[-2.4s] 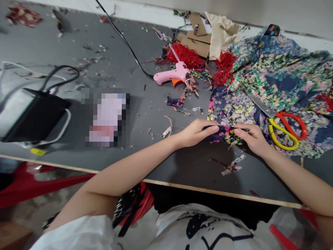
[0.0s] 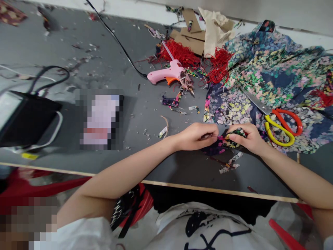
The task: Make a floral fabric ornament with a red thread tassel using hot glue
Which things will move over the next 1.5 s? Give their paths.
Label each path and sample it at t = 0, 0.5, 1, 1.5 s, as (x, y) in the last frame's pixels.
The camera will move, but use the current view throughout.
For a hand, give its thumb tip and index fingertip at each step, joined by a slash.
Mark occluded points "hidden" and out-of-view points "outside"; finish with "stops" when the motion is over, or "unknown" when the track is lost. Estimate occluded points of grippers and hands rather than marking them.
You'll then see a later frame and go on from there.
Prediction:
small navy floral fabric-covered piece: (222, 142) (217, 147) stops
left hand: (217, 138)/(211, 141) (218, 139)/(208, 142) (223, 136)/(207, 139) (220, 131)/(205, 139)
right hand: (227, 135)/(227, 138) (221, 143)/(224, 140) (221, 141)/(226, 141) (223, 136)/(223, 133)

